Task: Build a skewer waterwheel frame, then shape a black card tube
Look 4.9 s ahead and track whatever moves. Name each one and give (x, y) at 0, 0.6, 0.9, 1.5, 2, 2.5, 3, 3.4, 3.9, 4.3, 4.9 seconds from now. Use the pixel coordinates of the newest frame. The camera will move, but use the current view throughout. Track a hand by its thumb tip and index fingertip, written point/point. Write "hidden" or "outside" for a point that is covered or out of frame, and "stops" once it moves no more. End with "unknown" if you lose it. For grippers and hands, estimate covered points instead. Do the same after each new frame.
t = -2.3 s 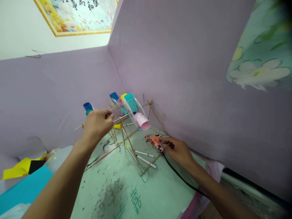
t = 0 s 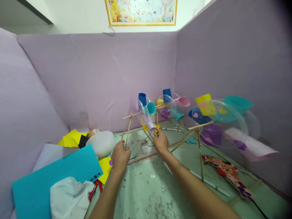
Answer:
skewer waterwheel with blue, teal and lilac scoops: (146, 112) (131, 115) (134, 114) (135, 114) (135, 114) (135, 113) (136, 112) (133, 113) stops
left hand: (127, 146)/(124, 141) (124, 144)/(125, 147) (125, 136)/(123, 136) (127, 120)/(124, 119) (119, 118)/(117, 119) (117, 118)/(115, 112) (116, 117)/(117, 117) (113, 117)/(114, 118) (114, 118)/(114, 118) (113, 119)/(113, 118) (114, 119)/(114, 121)
right hand: (156, 134)/(155, 129) (150, 135)/(149, 134) (150, 133)/(150, 132) (143, 115)/(145, 106) (144, 114)/(142, 110) (143, 113)/(143, 109) (144, 111)/(145, 108) (146, 111)/(146, 108) stops

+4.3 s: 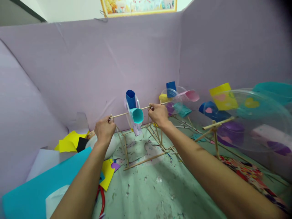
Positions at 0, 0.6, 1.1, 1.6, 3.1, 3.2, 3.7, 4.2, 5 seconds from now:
skewer waterwheel with blue, teal and lilac scoops: (133, 113) (134, 113) (141, 112) stops
left hand: (112, 118)/(113, 118) (113, 119)/(114, 121) (115, 121)/(108, 115) (119, 126)/(112, 121) (121, 127)/(117, 123) (121, 127)/(117, 124) (118, 137)/(114, 133) outside unknown
right hand: (150, 108)/(149, 105) (150, 108)/(150, 106) (151, 113)/(157, 103) (155, 113)/(163, 102) (157, 116)/(164, 108) (157, 117)/(164, 108) (156, 127)/(165, 114) outside outside

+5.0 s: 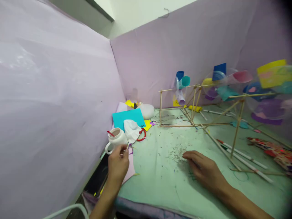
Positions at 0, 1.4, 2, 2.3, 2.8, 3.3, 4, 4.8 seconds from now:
teal card with black writing: (128, 119) (148, 105) (174, 141) (150, 106) (135, 98) (141, 106) stops
flat yellow card offcut: (147, 125) (147, 125) (147, 125) (147, 125) (147, 125) (147, 124) (152, 131) (161, 140)
pink paper scrap with cutouts: (130, 167) (130, 167) (130, 167) (130, 167) (130, 167) (130, 167) (130, 167) (121, 172)
left hand: (129, 150)/(130, 147) (152, 139)/(154, 140) (164, 152)/(167, 149) (164, 157)/(168, 147) (162, 157)/(166, 149) (162, 154)/(166, 149) (160, 154)/(166, 153) unknown
right hand: (190, 160)/(182, 158) (165, 108)/(165, 108) (188, 150)/(189, 149) (159, 113)/(161, 113) (133, 105)/(133, 109) (143, 124)/(145, 122) unknown

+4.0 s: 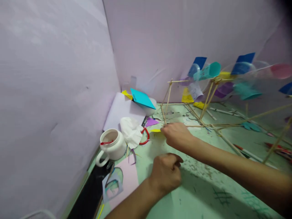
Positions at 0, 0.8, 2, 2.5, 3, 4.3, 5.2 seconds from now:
flat yellow card offcut: (156, 130) (167, 139) stops
pink paper scrap with cutouts: (124, 179) (120, 195) (144, 201) (134, 172) (128, 153) stops
small lavender cutout scrap: (113, 184) (110, 185) (137, 180) (136, 166) (136, 155) stops
black smartphone: (91, 192) hidden (105, 183) (94, 202) stops

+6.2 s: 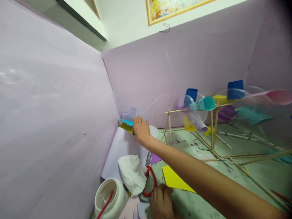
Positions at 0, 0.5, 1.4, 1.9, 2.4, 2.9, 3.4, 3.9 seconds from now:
teal card with black writing: (129, 123) (137, 127) (153, 126) stops
folded yellow paper: (126, 128) (126, 128) (162, 97) (133, 126) stops
large lavender paper sheet: (124, 148) (124, 148) (124, 148) (124, 148) (125, 152) (117, 100) (119, 110) (121, 120)
right hand: (136, 130)/(134, 117) (129, 129)/(127, 128) (173, 96)/(169, 97) (126, 121)/(124, 118) (116, 135)/(119, 134) (128, 81)/(129, 82) unknown

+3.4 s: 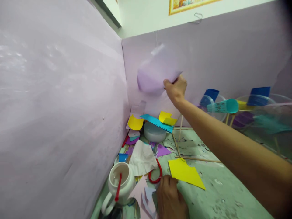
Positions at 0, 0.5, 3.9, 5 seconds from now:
large lavender paper sheet: (136, 100) (136, 110) (173, 144) (173, 144)
black card with jagged edge: (146, 123) (146, 123) (146, 123) (285, 195)
left hand: (173, 195)/(178, 183) (173, 193)/(178, 184) (171, 183)/(170, 177) (187, 187)/(178, 177)

